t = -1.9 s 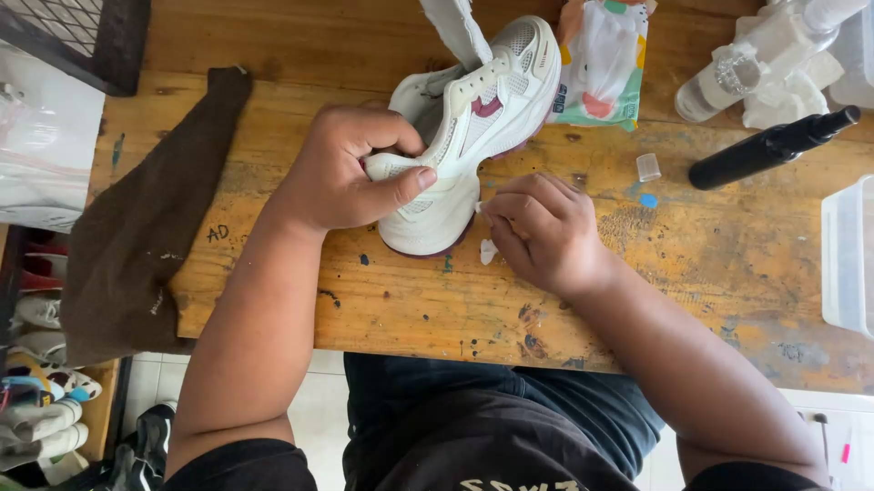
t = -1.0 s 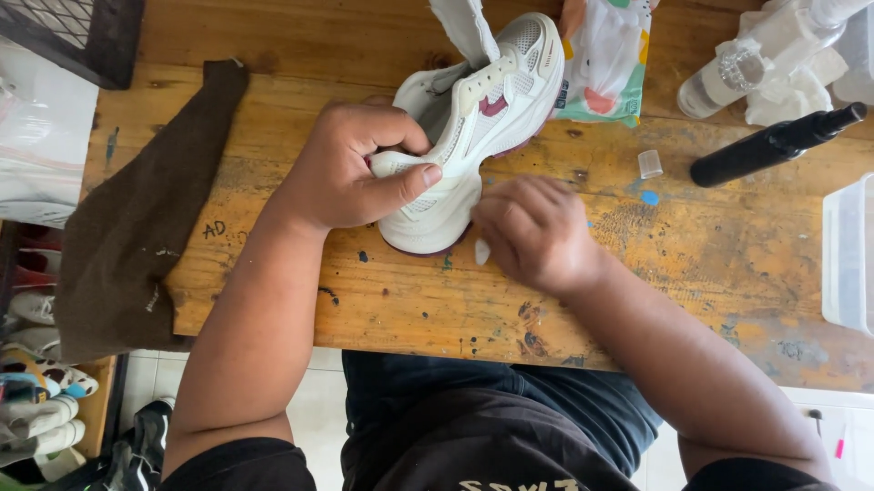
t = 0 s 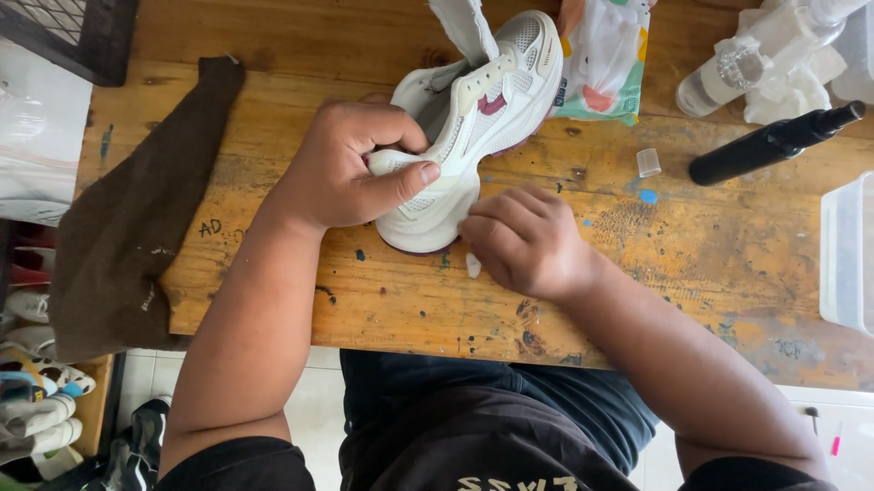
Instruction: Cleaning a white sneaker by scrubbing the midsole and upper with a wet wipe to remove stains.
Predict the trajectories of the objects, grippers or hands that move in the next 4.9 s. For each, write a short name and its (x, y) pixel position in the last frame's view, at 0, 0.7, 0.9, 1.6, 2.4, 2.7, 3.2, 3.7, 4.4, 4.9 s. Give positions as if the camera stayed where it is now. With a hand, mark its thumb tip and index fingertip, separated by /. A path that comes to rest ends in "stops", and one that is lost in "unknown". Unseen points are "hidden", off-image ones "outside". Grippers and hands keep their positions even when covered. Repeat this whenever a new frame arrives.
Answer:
small crumpled white wet wipe: (474, 263) (477, 256) (471, 263) (474, 259) (492, 230) (489, 231) (475, 258) (486, 239) (471, 258) (491, 231)
right hand: (472, 232)/(461, 228) (476, 230)/(470, 226) (469, 230)/(460, 233) (471, 225)/(463, 227) (496, 191)/(489, 195) (489, 194)/(490, 196) (464, 237)/(466, 224) (495, 202)/(481, 204) (472, 231)/(466, 224) (494, 190)/(490, 200)

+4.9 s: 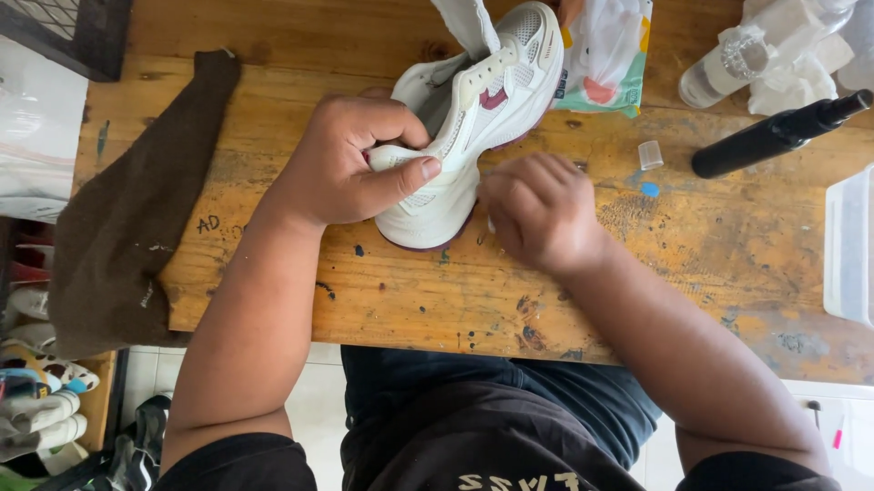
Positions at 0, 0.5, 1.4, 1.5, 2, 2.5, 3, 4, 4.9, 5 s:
small crumpled white wet wipe: (492, 225) (484, 240) (483, 241) (484, 178) (482, 244) (478, 248) (494, 224) hidden (483, 180) (473, 249)
right hand: (494, 184)/(490, 194) (478, 209)/(478, 202) (471, 235)/(476, 205) (487, 188)/(485, 190) (475, 211)/(472, 209) (461, 236)/(468, 213) (494, 183)/(487, 187) (489, 196)/(482, 196) (493, 190)/(486, 190) (471, 224)/(466, 217)

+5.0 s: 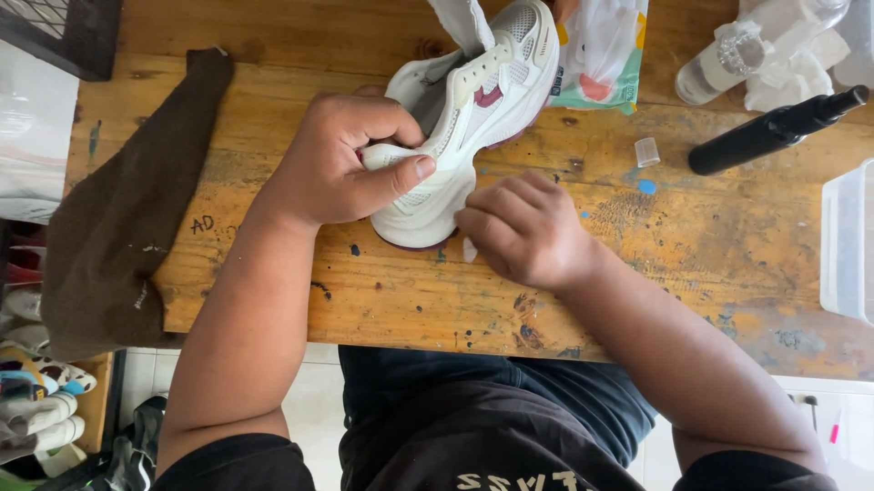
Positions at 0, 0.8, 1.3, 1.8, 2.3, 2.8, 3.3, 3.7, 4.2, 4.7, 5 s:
small crumpled white wet wipe: (470, 248) (480, 179) (479, 237) (474, 247) (489, 224) (472, 248) (489, 232) (503, 220) (485, 212) (484, 213) (499, 252)
right hand: (467, 223)/(462, 216) (485, 185)/(483, 188) (469, 213)/(472, 203) (460, 225)/(466, 211) (487, 186)/(482, 188) (458, 248)/(461, 216) (484, 203)/(476, 199) (510, 176)/(511, 185) (475, 223)/(465, 214) (483, 218)/(458, 208) (489, 215)/(466, 198)

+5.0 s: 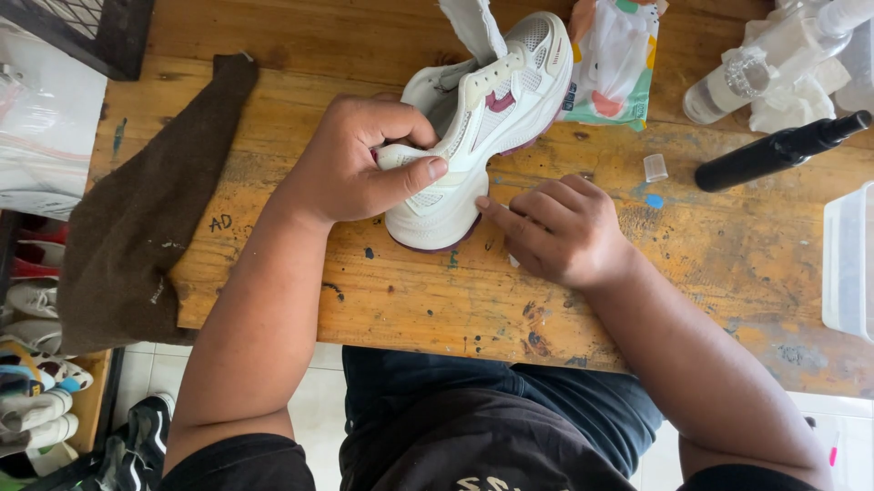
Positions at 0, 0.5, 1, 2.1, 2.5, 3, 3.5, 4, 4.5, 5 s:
white sneaker with maroon accents: (481, 128) (476, 126) (464, 121) (457, 126) (457, 127) (454, 125) (454, 122) (462, 118) (469, 117) (468, 111)
small crumpled white wet wipe: (515, 258) (516, 246) (526, 233) (535, 213) (531, 218) (526, 216) (499, 195) (499, 160) (489, 170) (477, 191)
left hand: (444, 163)/(427, 171) (437, 159)/(421, 165) (415, 147)/(405, 156) (416, 148)/(409, 157) (416, 150)/(406, 158) (415, 148)/(405, 155) (414, 145)/(405, 155) (421, 143)/(416, 152) stops
right hand: (506, 222)/(484, 205) (517, 202)/(506, 196) (529, 189)/(523, 187) (541, 193)/(555, 190) (528, 197)/(544, 193) (522, 192)/(536, 190) (507, 169)/(499, 179) (494, 177)/(484, 183) (489, 192)/(473, 197) (486, 195)/(475, 191)

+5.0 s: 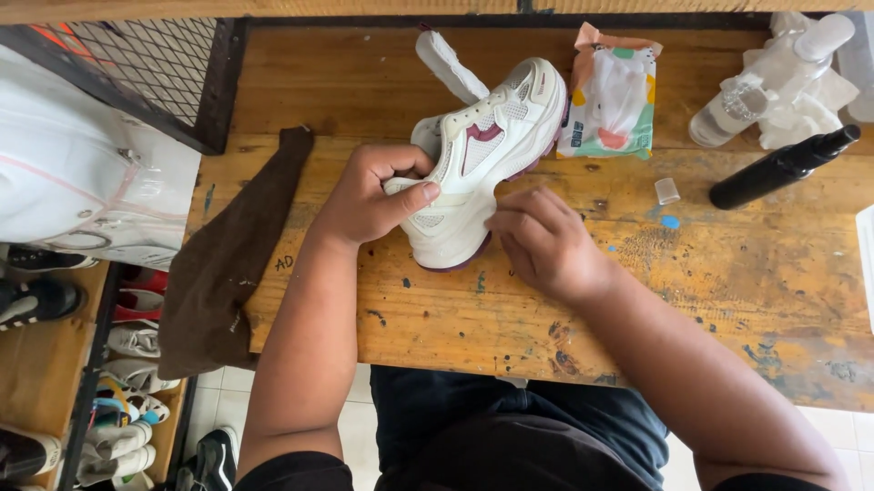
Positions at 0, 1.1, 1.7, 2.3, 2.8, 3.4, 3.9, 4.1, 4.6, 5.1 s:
small crumpled white wet wipe: (490, 224) (495, 243) (494, 252) (493, 253) (493, 253) (489, 264) (496, 256) (487, 275) (505, 250) (496, 268)
left hand: (441, 186)/(434, 198) (441, 189)/(434, 200) (439, 189)/(433, 198) (443, 191)/(436, 200) (444, 194)/(439, 201) (445, 195)/(440, 203) (450, 197)/(445, 207) stops
right hand: (497, 226)/(489, 224) (496, 229)/(487, 231) (494, 243)/(488, 237) (495, 234)/(486, 239) (496, 233)/(485, 237) (491, 249)/(483, 247) (493, 234)/(493, 232) (482, 242)/(473, 250) (499, 228)/(501, 224) (491, 239)/(488, 242)

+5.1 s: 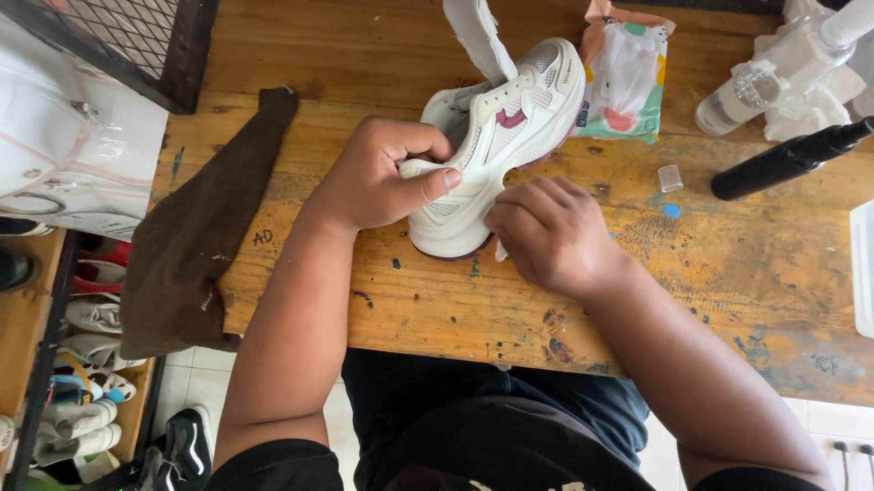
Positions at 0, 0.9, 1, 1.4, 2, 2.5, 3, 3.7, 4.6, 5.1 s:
small crumpled white wet wipe: (500, 250) (493, 260) (504, 243) (506, 230) (483, 253) (498, 239) hidden hidden (478, 235) (494, 248)
right hand: (496, 218)/(492, 222) (493, 236)/(490, 234) (509, 214)/(505, 218) (510, 209)/(509, 209) (486, 223)/(478, 225) (502, 209)/(500, 204) (484, 234)/(479, 231) (490, 230)/(485, 228) (484, 230)/(480, 229) (498, 219)/(495, 213)

